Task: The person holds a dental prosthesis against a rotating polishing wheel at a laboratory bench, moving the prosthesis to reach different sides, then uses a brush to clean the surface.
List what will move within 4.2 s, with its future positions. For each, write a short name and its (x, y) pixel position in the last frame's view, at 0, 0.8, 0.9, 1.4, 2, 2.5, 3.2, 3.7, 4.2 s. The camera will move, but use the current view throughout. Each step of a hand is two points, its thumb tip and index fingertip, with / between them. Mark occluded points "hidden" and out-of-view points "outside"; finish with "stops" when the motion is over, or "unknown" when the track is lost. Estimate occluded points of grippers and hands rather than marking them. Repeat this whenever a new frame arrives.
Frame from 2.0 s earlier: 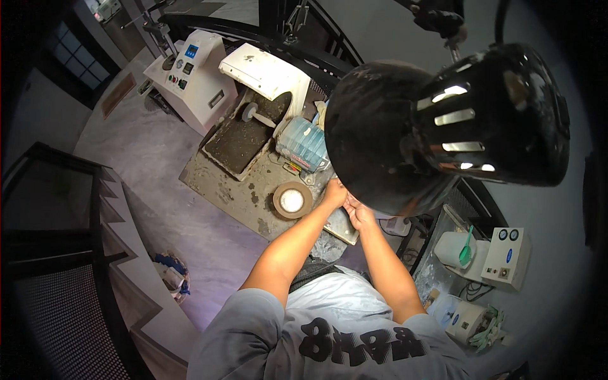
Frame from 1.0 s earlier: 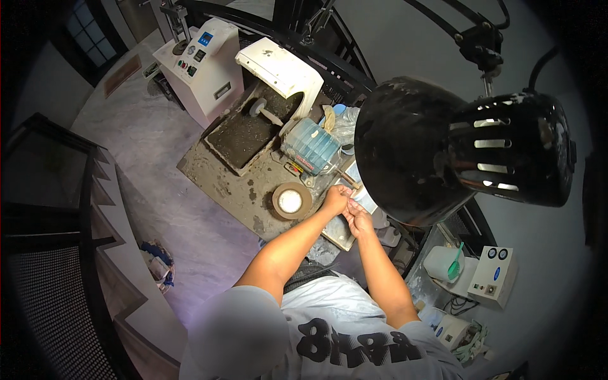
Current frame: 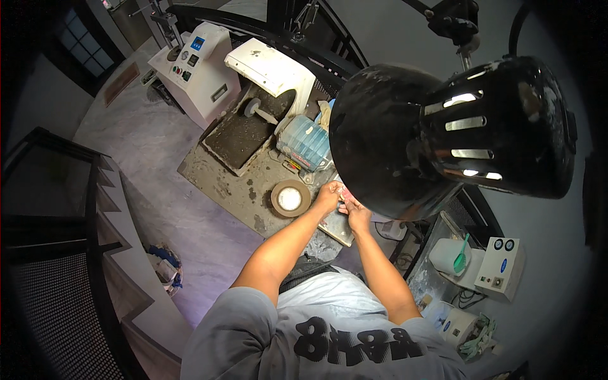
pink dental prosthesis: (345, 195) hidden hidden hidden (354, 210) (343, 207) hidden hidden hidden
left hand: (341, 187)/(346, 188) (352, 183)/(352, 187) (349, 183)/(350, 187) (357, 191)/(355, 194) (354, 188)/(355, 191) (343, 191)/(345, 189) (352, 178)/(354, 178) (359, 179)/(359, 178) (352, 181)/(353, 179)
right hand: (346, 198)/(344, 196) (355, 194)/(353, 191) (351, 192)/(348, 191) (362, 190)/(359, 186) (364, 190)/(365, 183) (356, 201)/(356, 198) (356, 190)/(364, 174) (361, 178)/(365, 176) (352, 193)/(349, 193)

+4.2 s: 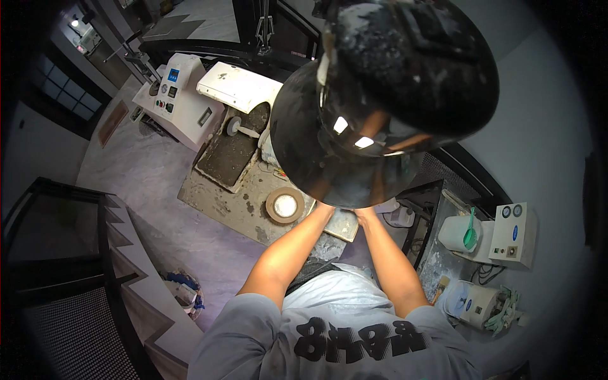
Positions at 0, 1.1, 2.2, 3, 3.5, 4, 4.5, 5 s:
pink dental prosthesis: hidden (336, 195) (336, 195) (332, 192) (322, 193) (323, 193) (334, 206) (334, 216)
left hand: (347, 178)/(347, 176) (335, 179)/(336, 182) (332, 188)/(337, 188) (329, 185)/(330, 187) (322, 190)/(324, 190) (320, 192)/(324, 189) (324, 201)/(330, 197) (320, 214)/(333, 208)
right hand: (347, 190)/(346, 191) (336, 193)/(335, 192) (344, 192)/(342, 191) (335, 195)/(331, 192) (336, 204)/(344, 194) (337, 202)/(347, 197) (332, 196)/(343, 197) (333, 192)/(339, 195)

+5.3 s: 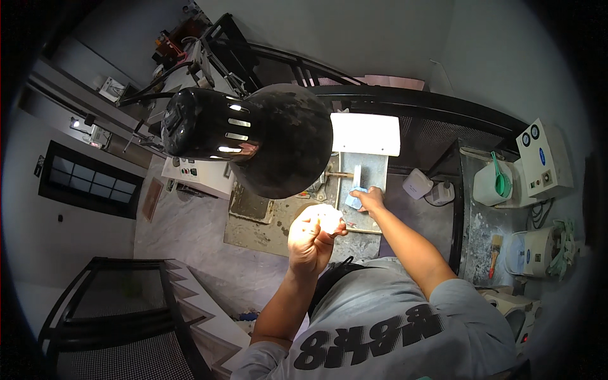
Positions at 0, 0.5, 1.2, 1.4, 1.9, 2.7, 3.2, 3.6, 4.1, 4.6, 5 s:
pink dental prosthesis: (329, 218) (327, 217) (327, 216) (327, 219) (326, 221) (333, 223) (335, 224) (338, 225) (340, 226) (342, 223) (343, 211)
blue polishing compound bar: (355, 199) (357, 197) (355, 198) (360, 200) (366, 215) (363, 217) stops
left hand: (313, 220)/(327, 210) (310, 216)/(327, 206) (310, 217)/(330, 201) (310, 219)/(328, 203) (304, 219)/(317, 199) (315, 226)/(317, 216) (317, 224)/(319, 214) (321, 220)/(327, 212) (321, 218)/(330, 210) (327, 218)/(332, 208) (332, 213)/(332, 206)
right hand: (352, 193)/(361, 194) (355, 192)/(363, 194) (352, 193)/(360, 194) (357, 201)/(367, 194) (367, 221)/(369, 208) (365, 224)/(366, 210) (364, 224)/(365, 210) (365, 225)/(366, 210) (364, 225)/(365, 210) (365, 225)/(365, 210) (357, 210)/(357, 205)

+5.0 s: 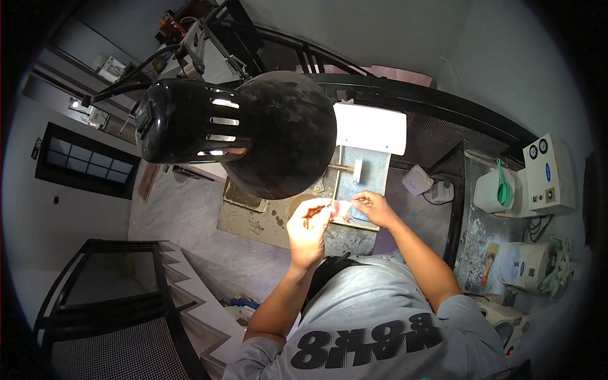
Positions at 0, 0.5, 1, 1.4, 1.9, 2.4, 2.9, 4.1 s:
pink dental prosthesis: (340, 209) (346, 200) (357, 189) stops
left hand: (328, 210)/(329, 202) (341, 199)/(342, 200) (353, 186)/(359, 187) stops
right hand: (354, 205)/(354, 200) (350, 200)/(347, 201) (361, 184)/(359, 187) (362, 186)/(361, 188) (359, 187)/(360, 189) (355, 185)/(354, 186) (359, 183)/(358, 183) (361, 181)/(359, 183)

